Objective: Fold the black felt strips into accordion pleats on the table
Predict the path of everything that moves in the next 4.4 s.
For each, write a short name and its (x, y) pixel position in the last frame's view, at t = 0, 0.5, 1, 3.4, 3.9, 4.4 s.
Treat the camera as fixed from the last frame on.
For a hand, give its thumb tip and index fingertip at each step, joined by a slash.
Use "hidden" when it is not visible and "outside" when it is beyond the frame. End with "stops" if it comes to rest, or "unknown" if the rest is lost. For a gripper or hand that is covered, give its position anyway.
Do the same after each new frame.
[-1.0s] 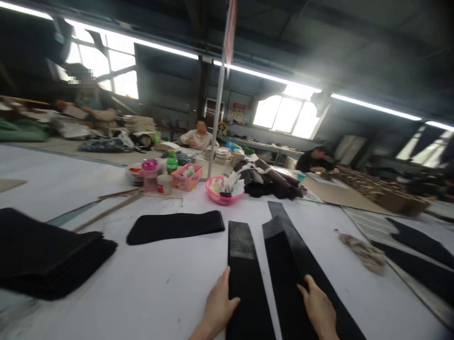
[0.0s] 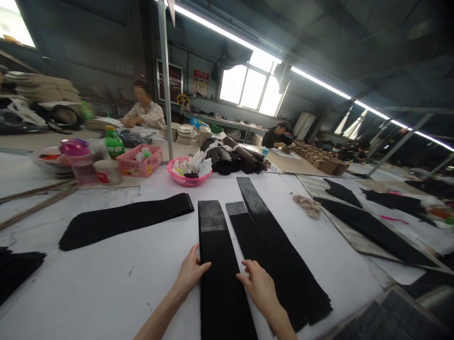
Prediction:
black felt strip with narrow gray edge: hidden hidden hidden (223, 291) (172, 327) outside
left hand: (210, 263)/(199, 244) (215, 273)/(203, 255) (222, 274)/(206, 256) (224, 256)/(225, 240) (169, 290)/(167, 273) outside/(132, 310)
right hand: (245, 273)/(243, 263) (245, 291)/(247, 280) (246, 292)/(247, 283) unknown

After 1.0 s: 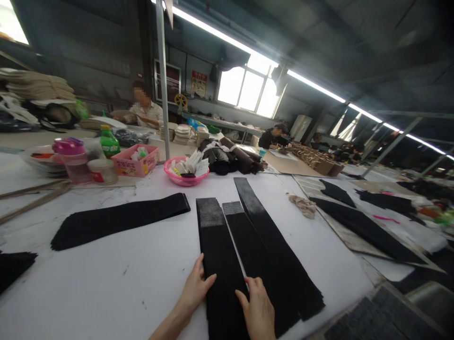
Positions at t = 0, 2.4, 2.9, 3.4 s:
black felt strip with narrow gray edge: hidden (219, 288) (167, 323) outside
left hand: (218, 271)/(203, 254) (220, 254)/(221, 238) (165, 287)/(163, 270) outside/(128, 307)

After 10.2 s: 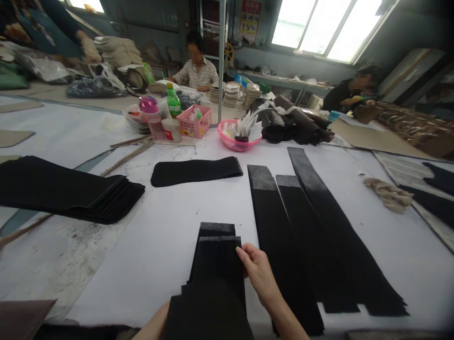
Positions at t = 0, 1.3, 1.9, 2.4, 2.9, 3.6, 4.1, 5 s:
black felt strip with narrow gray edge: (214, 283) (215, 261) stops
right hand: (235, 248)/(238, 261) (233, 230)/(235, 241) stops

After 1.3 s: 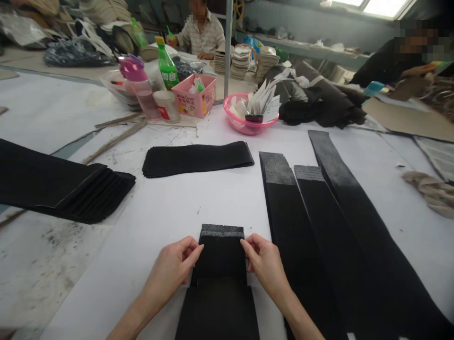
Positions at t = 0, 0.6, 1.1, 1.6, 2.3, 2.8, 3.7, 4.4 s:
left hand: (204, 245)/(197, 260) (203, 240)/(195, 256) (203, 240)/(195, 256) (205, 241)/(195, 258) (205, 240)/(195, 258) (204, 240)/(194, 257) (203, 240)/(193, 256) (207, 248)/(219, 235)

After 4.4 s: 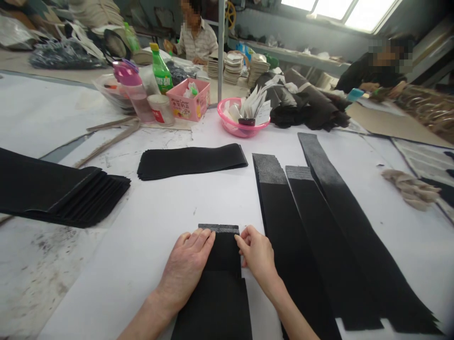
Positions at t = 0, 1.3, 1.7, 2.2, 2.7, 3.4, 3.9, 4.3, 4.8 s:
black felt strip with narrow gray edge: (216, 281) (213, 285) (214, 286) (213, 286) (213, 286) (214, 286) (212, 286) (214, 287) (213, 293)
right hand: (239, 236)/(242, 243) (220, 225)/(220, 226) (223, 222)/(222, 226) (222, 224)/(222, 228) (223, 223)/(222, 226) (223, 224)/(222, 228) (232, 215)/(231, 220) (248, 228)/(248, 235) unknown

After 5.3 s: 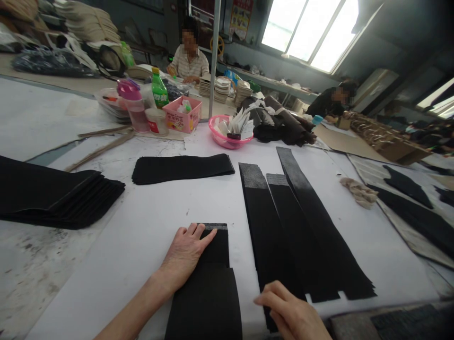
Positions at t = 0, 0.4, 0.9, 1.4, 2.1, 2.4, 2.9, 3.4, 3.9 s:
black felt strip with narrow gray edge: (207, 279) (207, 275) (206, 276) (207, 277) (205, 273) (205, 273) (206, 273) stops
left hand: (200, 239)/(216, 230) (202, 241)/(216, 230) (193, 242)/(204, 231) (194, 241)/(202, 234) (192, 227)/(198, 226) (193, 227)/(198, 225) (191, 230)/(196, 228) (190, 233)/(198, 225) (190, 235)/(199, 226)
right hand: (276, 309)/(255, 304) (228, 246)/(214, 230) (227, 242)/(218, 230) (210, 230)/(208, 226) (204, 225)/(203, 221) (203, 227)/(203, 226) stops

